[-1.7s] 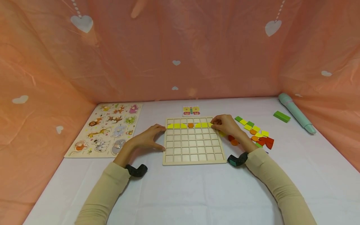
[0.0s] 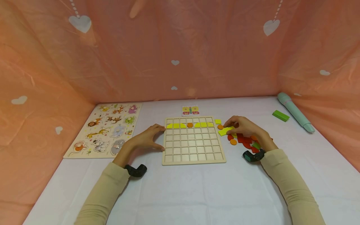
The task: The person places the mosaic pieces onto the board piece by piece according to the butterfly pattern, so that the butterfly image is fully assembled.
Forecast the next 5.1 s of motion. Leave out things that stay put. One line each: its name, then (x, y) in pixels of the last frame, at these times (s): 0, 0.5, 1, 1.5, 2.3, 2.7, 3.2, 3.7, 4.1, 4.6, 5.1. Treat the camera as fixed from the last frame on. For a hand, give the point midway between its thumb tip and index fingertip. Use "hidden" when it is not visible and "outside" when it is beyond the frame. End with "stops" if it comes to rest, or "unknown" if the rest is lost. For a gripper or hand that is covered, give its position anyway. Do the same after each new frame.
yellow square tile: (227, 129) (227, 128) (196, 115) (171, 124) (168, 131) stops
orange round tile: (220, 127) (220, 127) (220, 127) (220, 127) (220, 127) (220, 127) (220, 127) (220, 127) (220, 127) (219, 122) (187, 118)
right hand: (224, 130) (224, 128) (193, 116) (167, 126) (165, 132) (166, 128) (199, 121) (217, 125) (217, 126) (216, 123) (184, 119)

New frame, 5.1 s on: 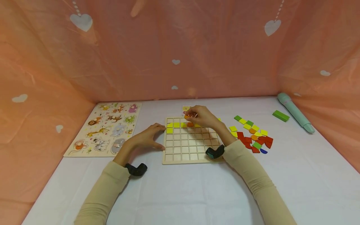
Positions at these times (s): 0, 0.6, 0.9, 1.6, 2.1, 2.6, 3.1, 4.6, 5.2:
orange round tile: (187, 117) (176, 130) stops
yellow square tile: (218, 121) (218, 121) (218, 121) (218, 121) (218, 121) (218, 121) (200, 110) (183, 130) (184, 130)
right hand: (184, 118) (173, 130) (172, 131) (185, 118) (214, 117) (215, 120) (197, 110) (180, 128) (187, 128)

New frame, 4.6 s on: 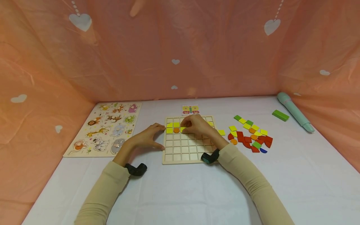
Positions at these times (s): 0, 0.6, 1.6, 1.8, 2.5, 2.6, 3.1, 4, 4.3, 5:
green square tile: (237, 117) (237, 117) (237, 117) (237, 117) (235, 116) (231, 112) (195, 112) (190, 129) stops
right hand: (180, 128) (187, 127) (214, 107) (227, 108) (231, 114) (227, 111) (192, 112) (187, 129) (187, 130) (215, 115)

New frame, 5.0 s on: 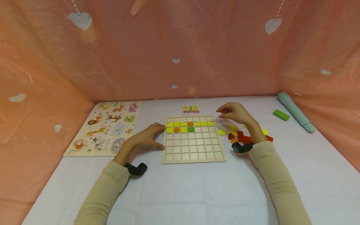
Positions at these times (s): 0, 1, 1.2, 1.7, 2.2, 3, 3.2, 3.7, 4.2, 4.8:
yellow square tile: hidden (242, 120) (242, 119) (221, 109) (198, 122) (197, 129) stops
right hand: (216, 114) (239, 120) (239, 119) (218, 109) (195, 123) (194, 130) (195, 129) (216, 119) (245, 127) (249, 130)

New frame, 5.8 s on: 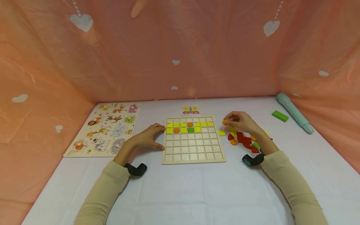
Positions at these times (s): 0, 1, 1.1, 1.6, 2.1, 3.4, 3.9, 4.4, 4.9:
orange round tile: (225, 122) (204, 129) stops
yellow square tile: (247, 127) (247, 127) (247, 127) (247, 127) (247, 127) (235, 114) (209, 122) (212, 129) (211, 129)
right hand: (223, 122) (203, 128) (202, 128) (203, 127) (233, 112) (233, 115) (208, 123) (210, 129) (210, 129)

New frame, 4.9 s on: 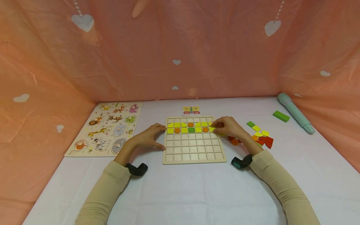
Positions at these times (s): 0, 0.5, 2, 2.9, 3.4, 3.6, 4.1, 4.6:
yellow quarter-circle tile: hidden hidden (225, 123) (171, 134) stops
right hand: (210, 129) (212, 126) (220, 125) (167, 135) (166, 137) (167, 137) (167, 136) (170, 130)

